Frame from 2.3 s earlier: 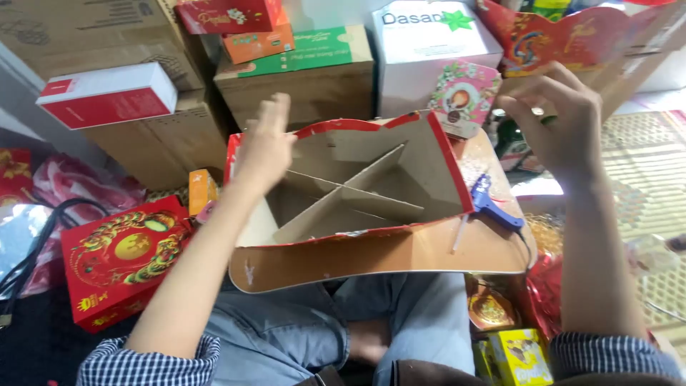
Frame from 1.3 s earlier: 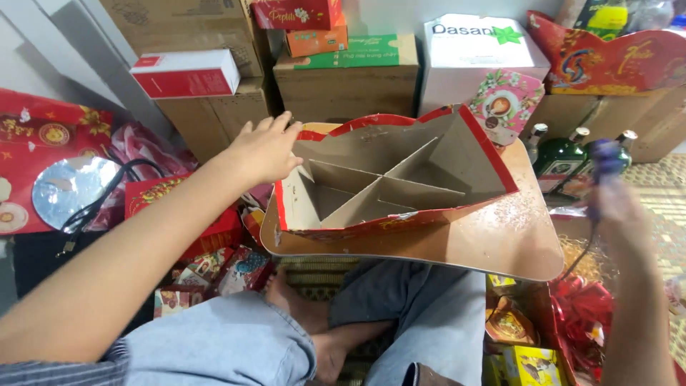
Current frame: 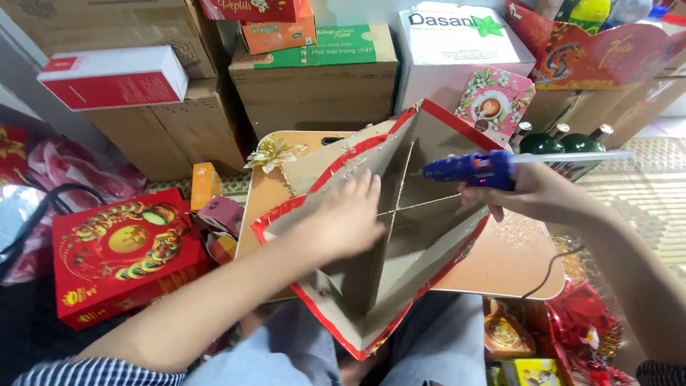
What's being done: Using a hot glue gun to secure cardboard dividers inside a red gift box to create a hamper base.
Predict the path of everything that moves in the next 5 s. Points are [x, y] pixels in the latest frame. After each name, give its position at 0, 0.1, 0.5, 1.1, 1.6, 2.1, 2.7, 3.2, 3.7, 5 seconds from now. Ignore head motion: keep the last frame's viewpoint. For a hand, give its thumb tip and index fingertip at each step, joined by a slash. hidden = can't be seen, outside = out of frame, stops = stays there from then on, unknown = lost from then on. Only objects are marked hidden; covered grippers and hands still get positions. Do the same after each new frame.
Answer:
blue hot glue gun: [477, 170] [472, 166] [458, 186] [457, 190] [442, 174] [434, 181] [431, 178] stops
left hand: [379, 226]/[371, 178] [395, 255]/[387, 197] [405, 257]/[395, 215] [398, 259]/[394, 215] stops
right hand: [479, 198]/[472, 188] [475, 197]/[470, 191] [458, 206]/[465, 211] [458, 208]/[460, 210] [446, 197]/[464, 196] [438, 201]/[462, 185] [442, 198]/[453, 180] [443, 200]/[452, 178] [443, 202]/[456, 185] [436, 204]/[452, 189]

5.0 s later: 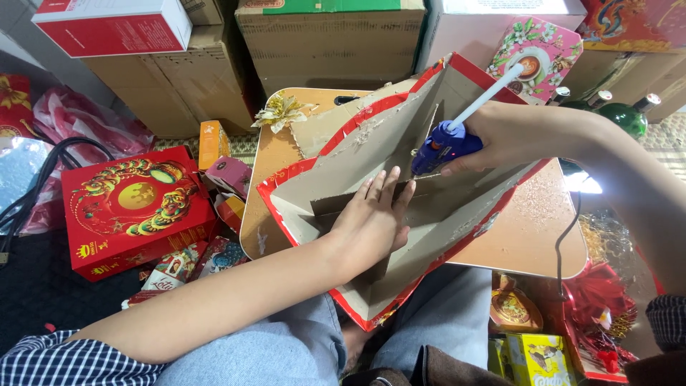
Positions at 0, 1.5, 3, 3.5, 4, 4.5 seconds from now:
blue hot glue gun: [446, 147] [450, 143] [453, 140] stops
right hand: [452, 172]/[470, 156] [460, 167]/[468, 148] [459, 164]/[471, 148] [458, 163]/[479, 151] [461, 159]/[485, 145] [459, 160]/[482, 145]

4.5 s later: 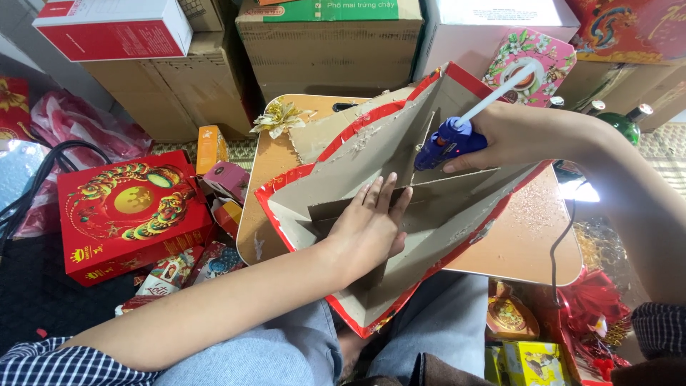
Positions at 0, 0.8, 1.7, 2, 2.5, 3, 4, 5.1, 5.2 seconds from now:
blue hot glue gun: [450, 143] [452, 142] [452, 139] [451, 142] [451, 142] [452, 141] [452, 142] [491, 71] [489, 66]
right hand: [455, 167]/[478, 152] [457, 165]/[479, 151] [458, 165]/[476, 146] [456, 166]/[482, 152] [456, 167]/[479, 152] [457, 166]/[479, 148] [457, 167]/[473, 148] [485, 94]/[500, 105] [475, 93]/[498, 106]

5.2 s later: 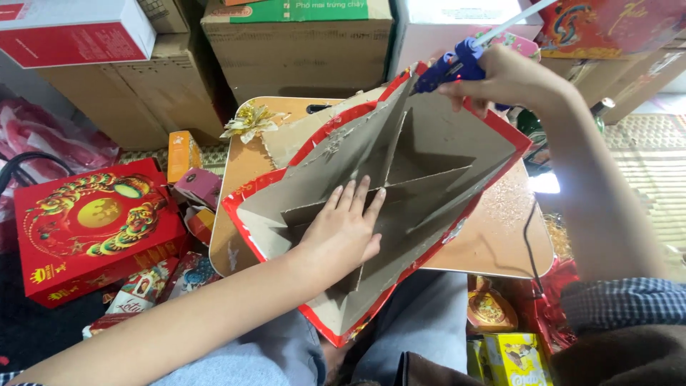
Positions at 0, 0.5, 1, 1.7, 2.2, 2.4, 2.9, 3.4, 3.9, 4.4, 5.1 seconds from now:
blue hot glue gun: [453, 66] [460, 83] [455, 85] [453, 83] [446, 72] [442, 74] stops
right hand: [441, 92]/[464, 105] [449, 102]/[468, 114] [442, 105]/[463, 118] [440, 103]/[462, 118] [435, 94]/[468, 109] [433, 97]/[467, 109] [430, 98]/[468, 108] stops

